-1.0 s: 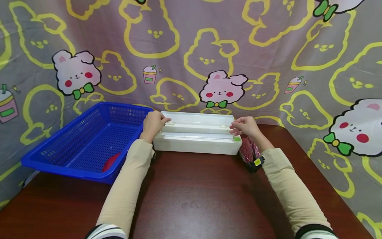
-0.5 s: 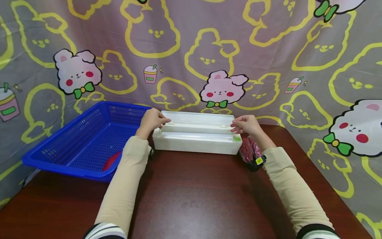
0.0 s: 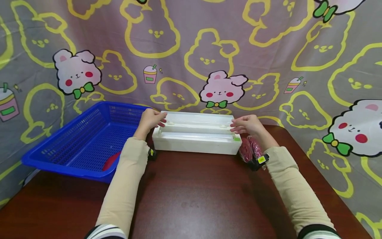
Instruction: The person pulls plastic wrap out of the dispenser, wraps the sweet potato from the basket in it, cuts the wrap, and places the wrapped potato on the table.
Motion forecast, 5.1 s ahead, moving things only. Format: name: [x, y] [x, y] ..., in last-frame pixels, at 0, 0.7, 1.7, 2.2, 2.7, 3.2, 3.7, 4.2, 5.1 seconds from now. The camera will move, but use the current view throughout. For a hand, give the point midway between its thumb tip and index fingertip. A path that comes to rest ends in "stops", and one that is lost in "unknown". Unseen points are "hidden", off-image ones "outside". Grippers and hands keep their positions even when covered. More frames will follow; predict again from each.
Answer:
clear plastic wrap sheet: [198, 130] [198, 127] [198, 125] [198, 123] [199, 123] [199, 122] [199, 122] [200, 120] [201, 117]
left hand: [166, 116] [165, 112] [165, 108] [164, 106] [165, 104] [165, 103] [166, 102] [165, 101] [163, 94]
right hand: [233, 121] [236, 115] [238, 112] [238, 111] [239, 109] [241, 107] [241, 106] [240, 106] [245, 100]

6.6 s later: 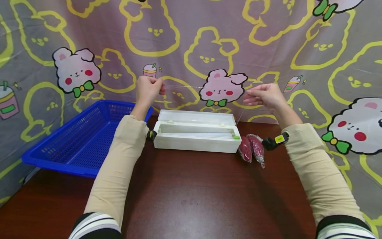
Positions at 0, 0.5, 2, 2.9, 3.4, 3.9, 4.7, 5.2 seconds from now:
clear plastic wrap sheet: [201, 110] [201, 108] [201, 106] [204, 128] [202, 146] [203, 166] [200, 173] [200, 173]
left hand: [163, 82] [163, 78] [161, 75] [159, 117] [160, 151] [162, 175] [163, 189] [165, 190]
right hand: [246, 91] [248, 88] [252, 83] [262, 130] [262, 161] [252, 174] [240, 187] [238, 188]

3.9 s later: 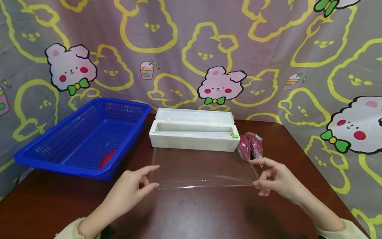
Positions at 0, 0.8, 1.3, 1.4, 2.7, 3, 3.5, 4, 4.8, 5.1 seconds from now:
left hand: [159, 176] [161, 189] [162, 190] [162, 191] [151, 163] [126, 139] [111, 135] [109, 141] [105, 149] unknown
right hand: [251, 174] [239, 186] [236, 187] [235, 187] stops

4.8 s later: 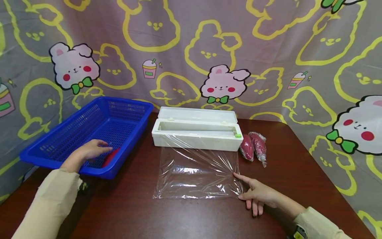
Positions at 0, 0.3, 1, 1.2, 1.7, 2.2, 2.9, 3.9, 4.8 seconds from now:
red sweet potato: [111, 158] [111, 158] [111, 157] [110, 157] [111, 155] [111, 149] [113, 136] [160, 145] [202, 171]

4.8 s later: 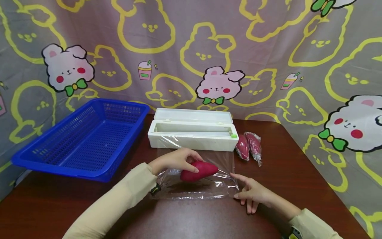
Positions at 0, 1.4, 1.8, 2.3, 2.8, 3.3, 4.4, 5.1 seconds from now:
clear plastic wrap sheet: [195, 169] [194, 170] [194, 168] [195, 168] [195, 166] [196, 164] [196, 159] [197, 159]
left hand: [200, 167] [176, 191] [153, 208] [154, 204] [155, 192] [158, 185] [162, 162] [165, 161]
right hand: [232, 186] [236, 195] [236, 191] [237, 187] [236, 187] [238, 185] [235, 171] [230, 167]

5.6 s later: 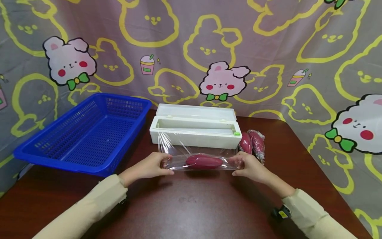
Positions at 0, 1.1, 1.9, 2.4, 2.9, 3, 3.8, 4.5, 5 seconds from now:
clear plastic wrap sheet: [200, 156] [200, 149] [201, 144] [201, 139] [200, 140] [200, 141] [199, 148] stops
red sweet potato: [204, 161] [205, 154] [204, 144] [203, 139] [201, 140] [200, 142] [200, 151] stops
left hand: [172, 165] [171, 156] [173, 135] [177, 132] [183, 145] [183, 146] [184, 152] [183, 149] [180, 150]
right hand: [230, 169] [230, 157] [227, 141] [222, 143] [219, 140] [218, 141] [219, 153] [217, 153] [215, 153]

